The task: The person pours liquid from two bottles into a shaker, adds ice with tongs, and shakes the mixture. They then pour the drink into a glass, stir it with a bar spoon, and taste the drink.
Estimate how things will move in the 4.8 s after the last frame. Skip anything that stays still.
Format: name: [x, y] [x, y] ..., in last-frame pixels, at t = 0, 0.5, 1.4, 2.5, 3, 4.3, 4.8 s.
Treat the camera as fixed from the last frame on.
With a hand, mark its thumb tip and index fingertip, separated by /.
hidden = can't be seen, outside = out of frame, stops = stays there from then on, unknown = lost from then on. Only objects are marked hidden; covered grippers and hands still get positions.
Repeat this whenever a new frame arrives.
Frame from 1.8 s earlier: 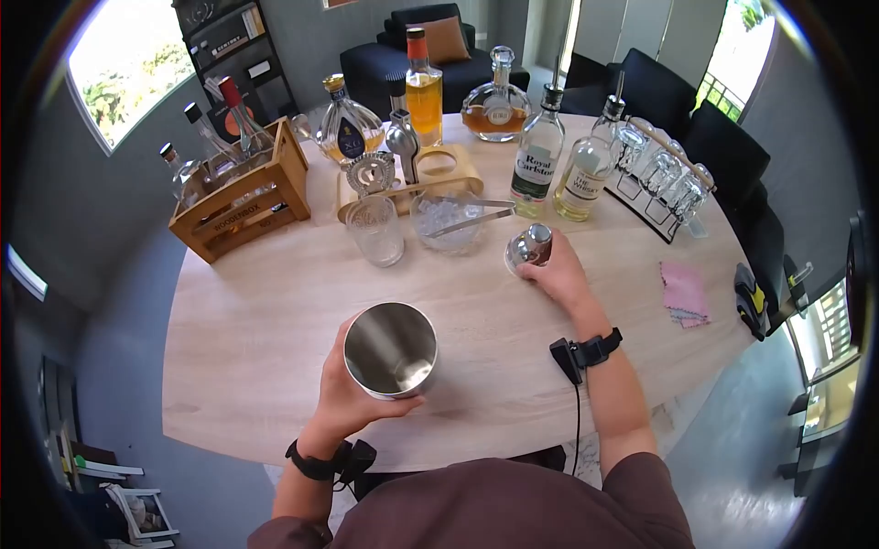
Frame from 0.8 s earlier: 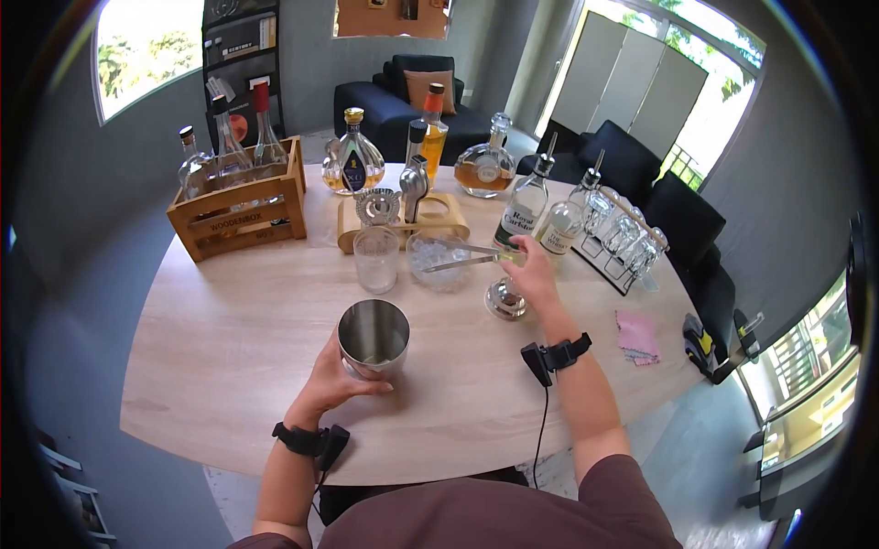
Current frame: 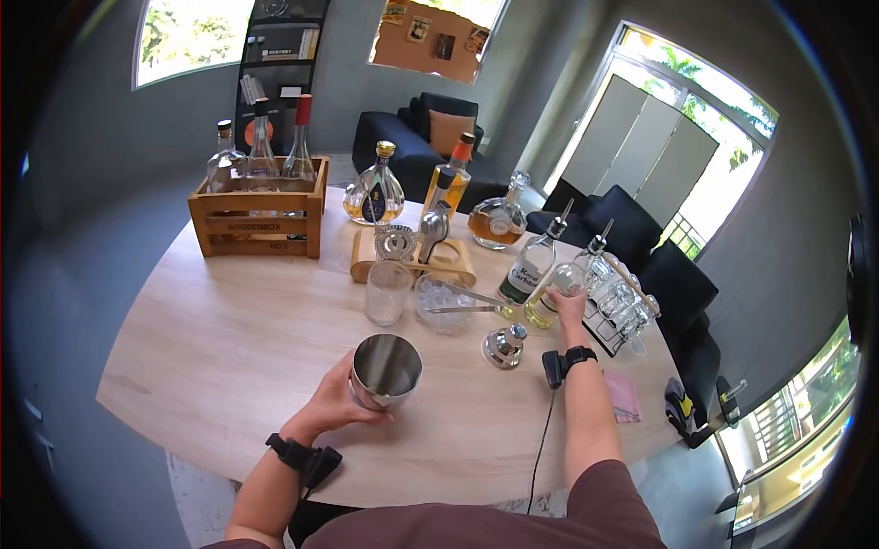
pale-label whisky bottle with pourer: [562, 287] [581, 331] [520, 376] [526, 356] [576, 341] [566, 293] [553, 296]
right hand: [547, 291]/[573, 284] [571, 344]/[596, 318] [554, 402]/[550, 346] [571, 377]/[562, 323] [574, 362]/[596, 318] [568, 302]/[595, 290] [514, 273]/[548, 255]

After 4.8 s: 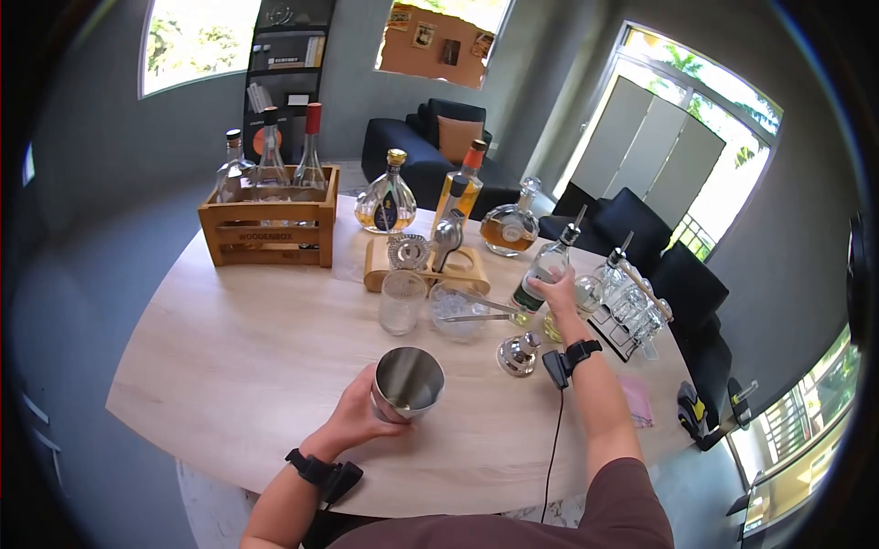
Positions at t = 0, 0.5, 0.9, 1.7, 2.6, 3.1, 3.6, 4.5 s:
green-label Royal Carlston bottle: [544, 277] [566, 258] [579, 323] [545, 358] [543, 347] [540, 358] [540, 350] [576, 274]
right hand: [528, 280]/[561, 261] [556, 256]/[585, 239] [575, 359]/[589, 296] [580, 384]/[557, 327] [581, 366]/[554, 316] [575, 375]/[549, 327] [582, 365]/[553, 317] [581, 281]/[603, 239]

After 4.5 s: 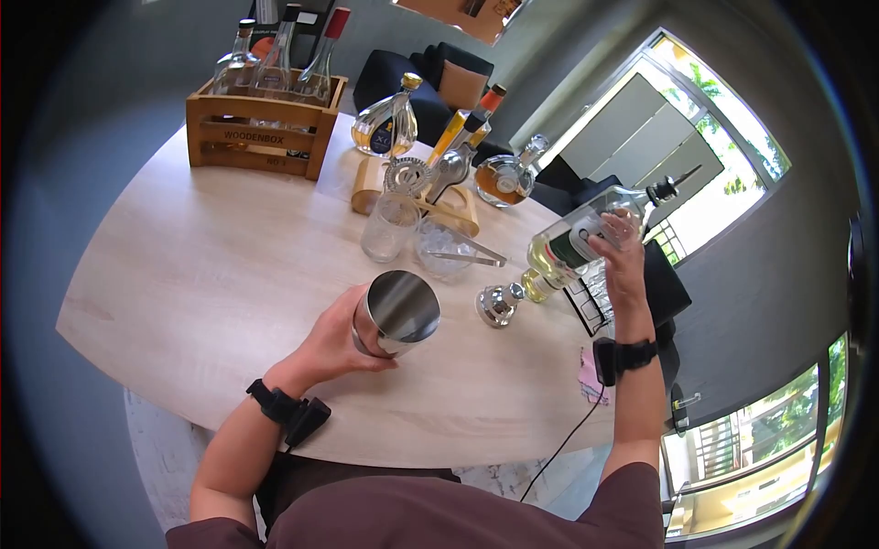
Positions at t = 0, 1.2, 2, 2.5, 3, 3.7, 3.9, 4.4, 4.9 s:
green-label Royal Carlston bottle: [588, 233] [532, 226] stops
steel ice tongs: [468, 251] [468, 251] [468, 244] [465, 231] [488, 241] [515, 231] [490, 225] [501, 224] [498, 235]
right hand: [587, 243]/[614, 209] [533, 261]/[549, 246] [488, 255]/[494, 239] [468, 229]/[478, 227] [487, 241]/[493, 233] [521, 238]/[523, 218] [489, 228]/[499, 222] [504, 226]/[511, 219] [511, 237]/[512, 226]

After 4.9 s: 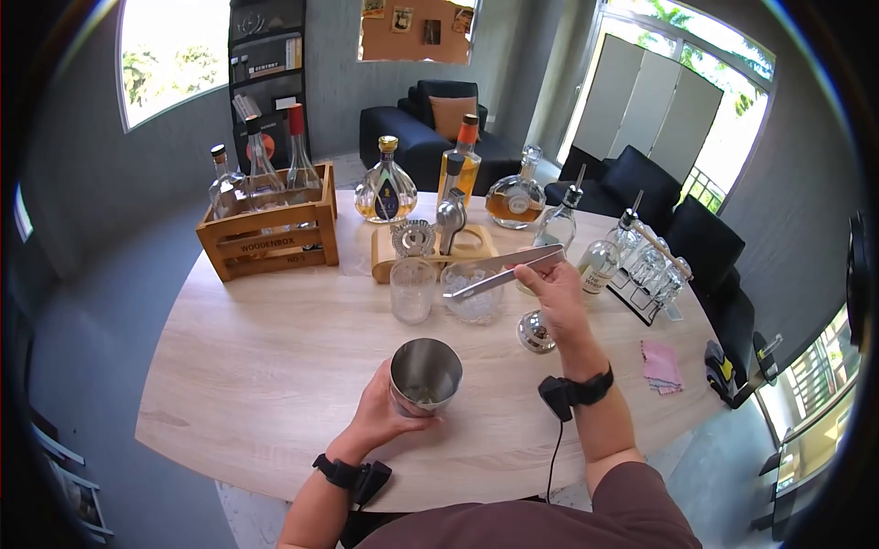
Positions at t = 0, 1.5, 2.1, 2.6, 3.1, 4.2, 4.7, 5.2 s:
steel cocktail shaker cup: [424, 377] [424, 377] [427, 377] [416, 384] [415, 389] [408, 395] [440, 388] [510, 425]
domed steel shaker lid: [537, 331] [538, 327] [501, 330] [420, 367] [417, 366] [424, 363] [457, 366] [539, 412]
steel ice tongs: [504, 272] [485, 286] stops
left hand: [437, 422]/[415, 359] [437, 421]/[414, 358] [436, 422]/[413, 355] [435, 422]/[410, 355] [435, 422]/[410, 355] [436, 426]/[410, 352] [459, 425]/[452, 376] [505, 448]/[491, 389]
right hand: [511, 274]/[512, 260] [526, 343]/[555, 302] [505, 356]/[513, 295] [439, 407]/[431, 325] [438, 411]/[424, 327] [402, 392]/[419, 335] [438, 424]/[475, 350] [517, 484]/[608, 420]

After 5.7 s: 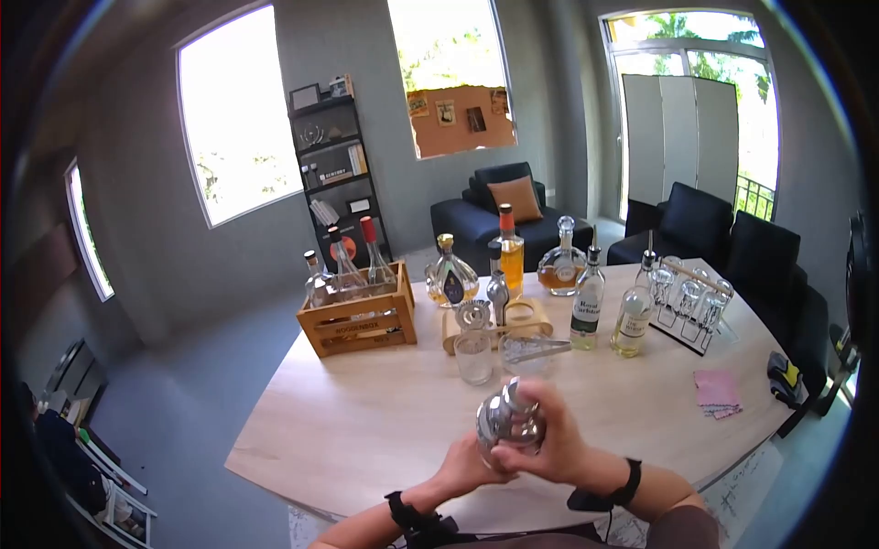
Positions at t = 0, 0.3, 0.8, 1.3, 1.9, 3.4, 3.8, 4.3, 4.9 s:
steel cocktail shaker cup: [500, 436] [510, 438] [517, 422] [527, 423] [530, 427] [537, 414] [525, 426] [521, 406] [510, 410]
domed steel shaker lid: [512, 416] [524, 395] [570, 368] [595, 369] [593, 388] [567, 352] [565, 410] [537, 376] [498, 380]
left hand: [519, 469]/[513, 418] [527, 468]/[520, 414] [529, 467]/[518, 402] [531, 475]/[524, 403] [534, 478]/[531, 404] [542, 454]/[536, 398] [542, 451]/[532, 399] [538, 441]/[534, 402] [525, 442]/[519, 401]
right hand: [495, 458]/[519, 391] [505, 443]/[534, 361] [529, 423]/[577, 324] [525, 448]/[591, 332] [521, 467]/[586, 349] [540, 383]/[585, 302] [523, 423]/[569, 334] [516, 407]/[541, 338] [582, 331]/[579, 297]

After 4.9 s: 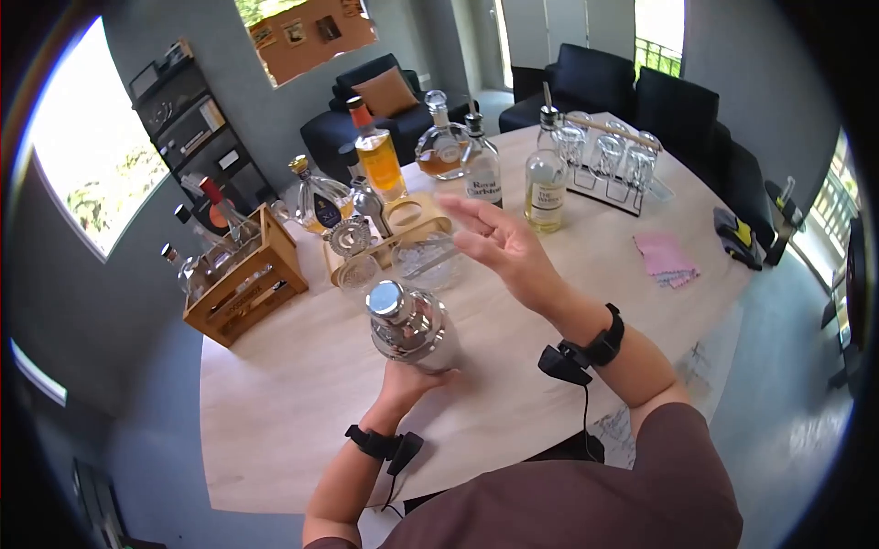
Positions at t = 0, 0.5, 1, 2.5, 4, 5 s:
steel cocktail shaker cup: [426, 343] [430, 351] [428, 355] [432, 344] [432, 337] [472, 383]
domed steel shaker lid: [398, 312] [408, 313] [411, 314] [425, 275] [520, 269] [520, 269]
clear drinking glass: [364, 279] [364, 279] [364, 279] [364, 279] [368, 285] [416, 389]
left hand: [457, 376]/[434, 327] [448, 392]/[410, 319] [452, 370]/[393, 295] [451, 358]/[424, 314] [387, 292]/[343, 276] [421, 418]/[401, 365]
right hand: [473, 240]/[460, 187] [440, 308]/[431, 232] [401, 366]/[395, 270] [419, 261]/[420, 256] [435, 380]/[443, 296] [480, 401]/[466, 341]

